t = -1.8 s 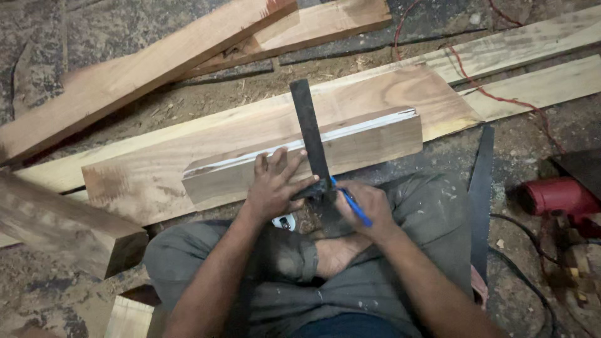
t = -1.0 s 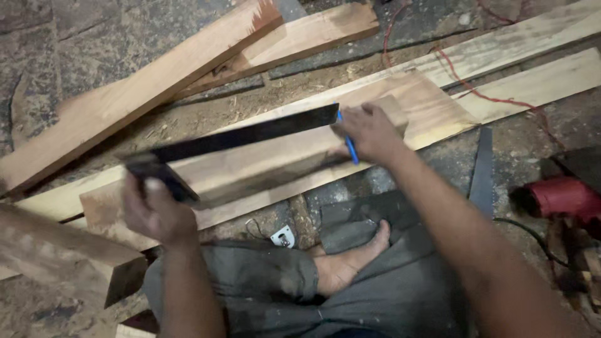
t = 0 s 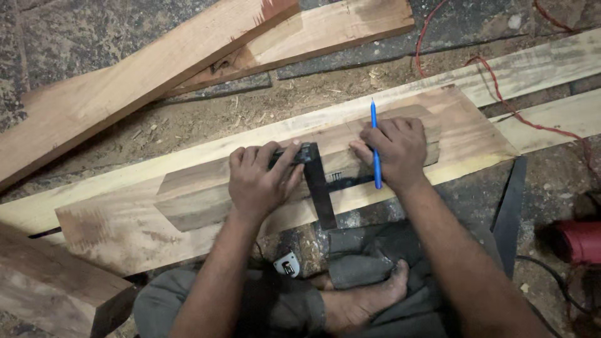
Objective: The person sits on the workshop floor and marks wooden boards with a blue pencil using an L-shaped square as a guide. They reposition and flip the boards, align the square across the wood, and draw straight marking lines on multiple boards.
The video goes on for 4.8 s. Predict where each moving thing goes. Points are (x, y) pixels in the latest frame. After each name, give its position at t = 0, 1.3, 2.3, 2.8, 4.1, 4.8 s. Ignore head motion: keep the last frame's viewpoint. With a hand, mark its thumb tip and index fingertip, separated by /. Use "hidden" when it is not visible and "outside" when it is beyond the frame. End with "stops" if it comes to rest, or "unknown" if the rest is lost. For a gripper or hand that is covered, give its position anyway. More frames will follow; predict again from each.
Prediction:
black metal try square: (316, 176) (313, 174) (314, 172) (312, 168) (306, 175) (313, 211)
blue pencil: (376, 145) (378, 145) (346, 208) (345, 215) (373, 147) (375, 146)
thick grey-brown wood block with white edges: (299, 174) (299, 168) (299, 168) (299, 168) (298, 179) (298, 197)
left hand: (300, 165)/(296, 140) (298, 161)/(292, 136) (299, 157)/(293, 133) (297, 153)/(292, 126) (290, 150)/(285, 124) (295, 191)/(292, 167)
right hand: (352, 145)/(364, 135) (356, 143)/(359, 129) (335, 201)/(336, 186) (336, 210)/(337, 198) (366, 164)/(360, 136) (364, 186)/(361, 139)

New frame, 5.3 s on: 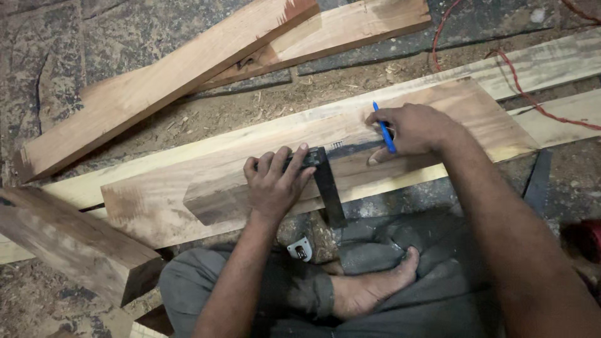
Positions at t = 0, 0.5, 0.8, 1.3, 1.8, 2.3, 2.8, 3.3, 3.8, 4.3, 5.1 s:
black metal try square: (326, 178) (328, 179) (329, 180) (326, 179) (325, 178) (324, 176) (325, 174) (314, 143) (500, 93) (502, 126) outside
blue pencil: (384, 128) (402, 158) (361, 202) (353, 204) (350, 202) (348, 195) (359, 219) (330, 194) (476, 178) (477, 167) (591, 239)
thick grey-brown wood block with white edges: (315, 172) (317, 167) (317, 167) (317, 167) (317, 167) (317, 167) (317, 167) (306, 146) (304, 147) (309, 144) (304, 181)
left hand: (313, 169)/(303, 145) (314, 168)/(303, 144) (315, 173)/(306, 151) (311, 170)/(301, 147) (309, 168)/(301, 145) (308, 165)/(299, 142) (310, 161)/(300, 138) (298, 124)/(288, 105) (319, 162)/(303, 115) (324, 166)/(316, 112) (316, 203)/(304, 148)
right hand: (372, 167)/(373, 123) (388, 145)/(381, 129) (353, 195)/(352, 181) (344, 196)/(344, 186) (340, 193)/(341, 184) (340, 193)/(342, 177) (350, 216)/(350, 199) (313, 199)/(331, 183) (463, 170)/(479, 165) (470, 162)/(489, 157) (561, 225)/(597, 228)

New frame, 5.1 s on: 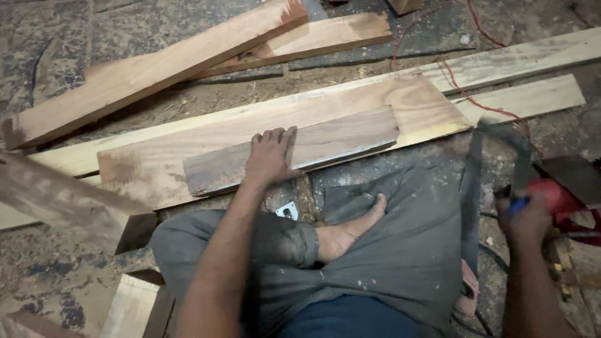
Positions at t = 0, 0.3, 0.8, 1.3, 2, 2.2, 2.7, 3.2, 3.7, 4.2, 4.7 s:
black metal try square: (522, 160) (485, 232) (538, 197) (274, 171) (294, 141) (293, 141) (309, 139) (315, 141) (313, 139) (316, 139) (316, 133)
blue pencil: (517, 205) (481, 276) (523, 259) (375, 151) (357, 174) (357, 173) (363, 171) (367, 170) (369, 170) (351, 144) (330, 135)
left hand: (301, 176)/(293, 127) (295, 176)/(289, 128) (300, 163)/(285, 120) (272, 200)/(273, 184) (289, 190)/(297, 174) (291, 189)/(295, 171) (302, 188)/(305, 167) (306, 186)/(308, 171) stops
right hand: (496, 196)/(520, 196) (461, 266)/(482, 270) (492, 247)/(519, 247) (356, 154)/(363, 141) (347, 169)/(346, 155) (344, 168)/(346, 155) (351, 164)/(355, 155) (356, 164)/(357, 155) (355, 162)/(357, 151) (331, 153)/(330, 150) (321, 152)/(323, 148)

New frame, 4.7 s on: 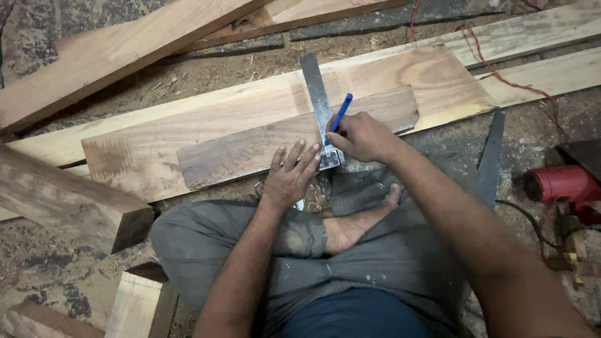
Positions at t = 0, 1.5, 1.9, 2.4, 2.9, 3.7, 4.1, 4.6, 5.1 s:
black metal try square: (322, 115) (330, 112) (329, 109) (329, 107) (371, 164) (414, 215) (417, 211) (422, 210) (422, 205)
blue pencil: (339, 117) (345, 143) (340, 116) (345, 124) (432, 190) (452, 242) (451, 240) (456, 238) (456, 236)
thick grey-brown wood block with white edges: (299, 138) (299, 138) (299, 138) (299, 138) (299, 138) (291, 117) (285, 95) (304, 130) (293, 104)
left hand: (310, 171)/(316, 157) (317, 168)/(324, 154) (320, 168)/(324, 153) (320, 168)/(325, 154) (345, 201)/(341, 183) (280, 148)/(280, 94) (280, 130)/(265, 72) (293, 160)/(283, 111) (298, 119)/(277, 85)
right hand: (329, 137)/(330, 132) (332, 152)/(334, 145) (326, 118)/(325, 107) (327, 125)/(328, 117) (400, 187)/(433, 165) (438, 245)/(449, 228) (435, 237)/(446, 223) (443, 239)/(452, 222) (439, 236)/(450, 220)

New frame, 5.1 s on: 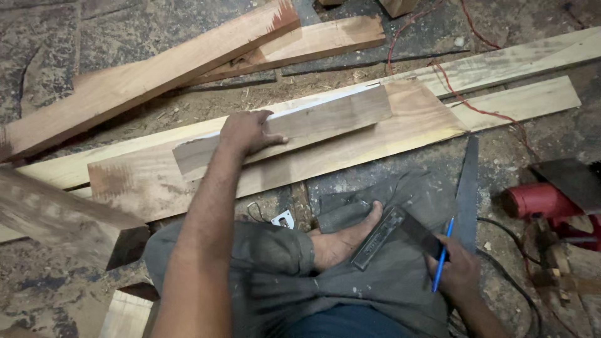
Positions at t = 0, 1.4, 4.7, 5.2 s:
thick grey-brown wood block with white edges: (284, 131) (283, 146) (304, 125) (304, 125)
thick brown wood block with a knot: (64, 219) (64, 219) (64, 219) (51, 205)
left hand: (288, 144)/(270, 114) (285, 170)/(276, 125) (154, 205)/(110, 212) (132, 199)/(82, 214)

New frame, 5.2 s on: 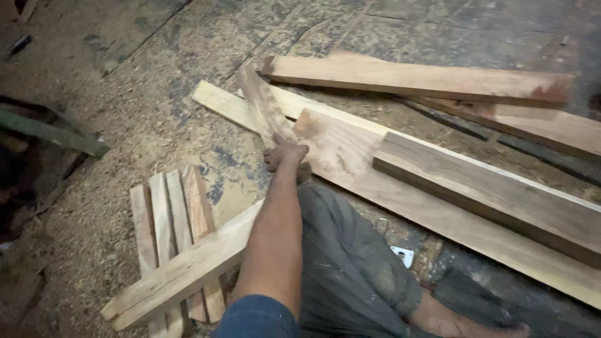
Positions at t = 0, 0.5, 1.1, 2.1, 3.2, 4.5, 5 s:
blue pencil: hidden hidden (408, 221) (519, 311) outside (481, 292) outside
thick brown wood block with a knot: (270, 117) (308, 138) (329, 165) (390, 210) (377, 224) (392, 227) (387, 229)
left hand: (307, 148)/(273, 134) (322, 158)/(332, 155) (356, 211)/(374, 195) (352, 199)/(380, 189) (358, 213)/(388, 203) (380, 218)/(411, 215) (381, 217)/(409, 216)

